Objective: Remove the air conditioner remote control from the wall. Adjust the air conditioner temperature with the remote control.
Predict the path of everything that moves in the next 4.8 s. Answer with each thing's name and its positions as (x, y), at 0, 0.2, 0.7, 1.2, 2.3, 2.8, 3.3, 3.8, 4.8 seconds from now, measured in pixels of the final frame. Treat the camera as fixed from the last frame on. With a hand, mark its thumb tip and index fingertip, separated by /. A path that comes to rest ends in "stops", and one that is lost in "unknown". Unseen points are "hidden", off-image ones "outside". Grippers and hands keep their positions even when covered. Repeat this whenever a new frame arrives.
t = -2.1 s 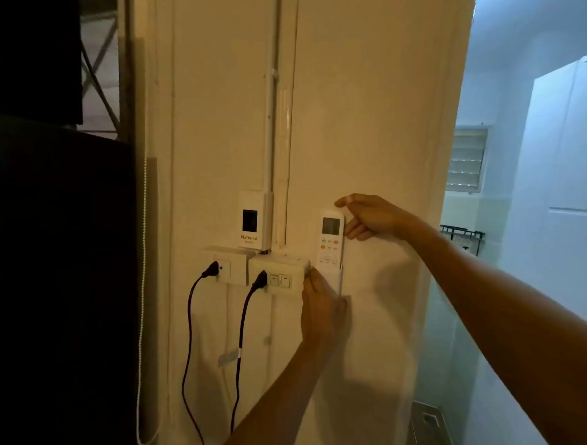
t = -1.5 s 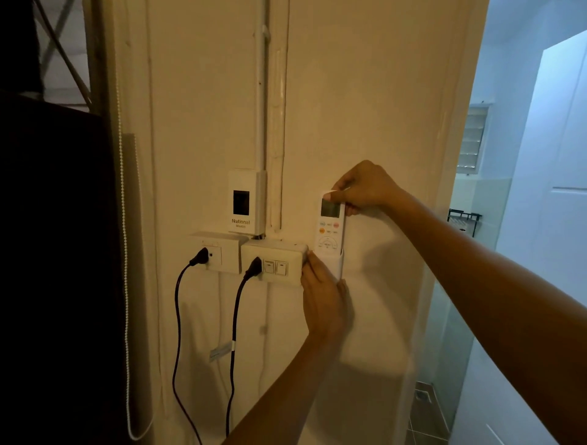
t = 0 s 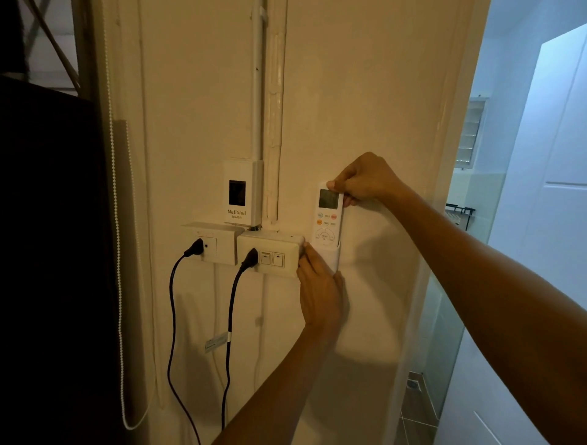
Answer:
white AUX remote control: (325, 228) (324, 228) (325, 228) (328, 214) (341, 244) (339, 276) (327, 296) (206, 427) hidden
left hand: (339, 271)/(305, 244) (338, 271)/(305, 244) (339, 271)/(304, 245) (338, 271)/(304, 244) (320, 247)/(330, 251) (331, 272)/(343, 274) (316, 293)/(334, 297) outside unknown
right hand: (328, 184)/(335, 190) (327, 184)/(333, 189) (328, 181)/(332, 183) (330, 168)/(335, 172) (345, 188)/(347, 199) (338, 203)/(336, 215) (357, 257)/(336, 249) (231, 424)/(202, 423) unknown

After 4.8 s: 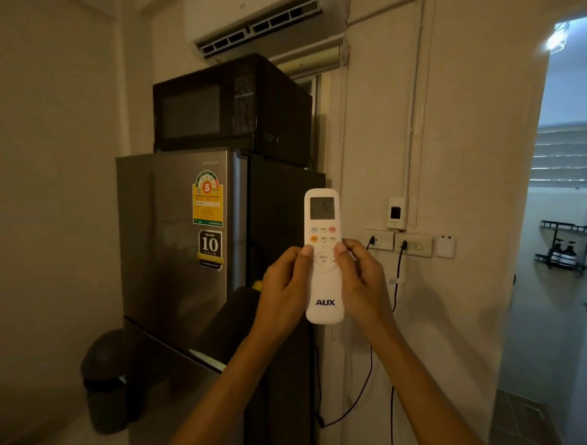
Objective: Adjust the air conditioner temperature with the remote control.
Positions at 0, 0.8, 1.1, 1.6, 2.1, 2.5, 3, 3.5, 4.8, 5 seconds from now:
white AUX remote control: (324, 256) (331, 149) (338, 129) (328, 130) (329, 124) (331, 114) (330, 109) (327, 109) (325, 114) (324, 114)
left hand: (311, 253)/(322, 253) (320, 140)/(330, 148) (327, 119)/(335, 128) (314, 121)/(322, 132) (315, 112)/(325, 123) (316, 103)/(327, 117) (314, 96)/(327, 107) (311, 94)/(323, 103) (307, 99)/(321, 109) (308, 98)/(321, 108)
right hand: (337, 248)/(330, 240) (346, 139)/(338, 137) (351, 118)/(343, 117) (345, 108)/(335, 114) (339, 101)/(333, 109) (341, 91)/(337, 98) (341, 85)/(339, 94) (338, 87)/(332, 94) (333, 94)/(329, 102) (334, 94)/(330, 102)

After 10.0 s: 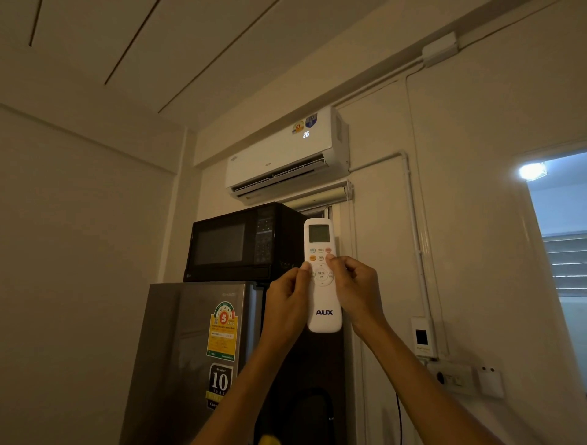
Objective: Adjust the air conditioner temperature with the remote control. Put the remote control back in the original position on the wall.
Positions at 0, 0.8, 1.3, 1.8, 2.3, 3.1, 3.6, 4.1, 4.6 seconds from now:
white AUX remote control: (322, 274) (319, 274) (320, 274) (320, 300) (353, 372) (483, 409) (498, 406) (503, 393) (507, 378)
left hand: (306, 267)/(318, 274) (304, 266)/(315, 273) (305, 266)/(317, 272) (305, 292)/(315, 298) (341, 367)/(351, 371) (474, 405)/(482, 406) (489, 399)/(496, 404) (494, 390)/(501, 391) (496, 383)/(496, 381)
right hand: (329, 258)/(327, 261) (325, 258)/(323, 261) (327, 257)/(325, 261) (326, 283)/(324, 285) (360, 355)/(355, 357) (487, 378)/(476, 380) (503, 386)/(494, 385) (509, 377)/(502, 373) (510, 363)/(506, 360)

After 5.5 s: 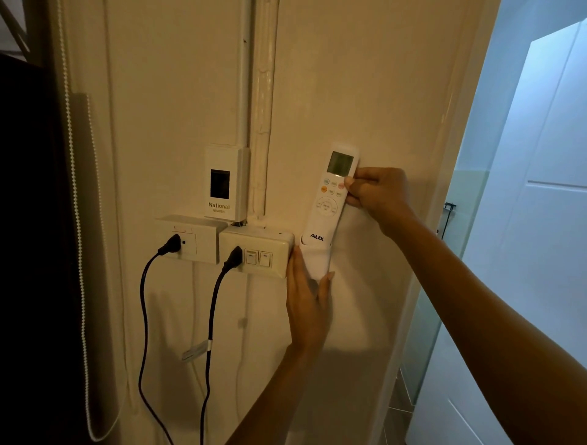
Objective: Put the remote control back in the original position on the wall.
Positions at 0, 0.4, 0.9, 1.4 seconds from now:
white AUX remote control: (327, 204) (318, 217) (317, 227) (317, 226)
right hand: (343, 180)/(347, 173) (331, 195)/(334, 191) (331, 201)/(334, 203) (332, 201)/(334, 203)

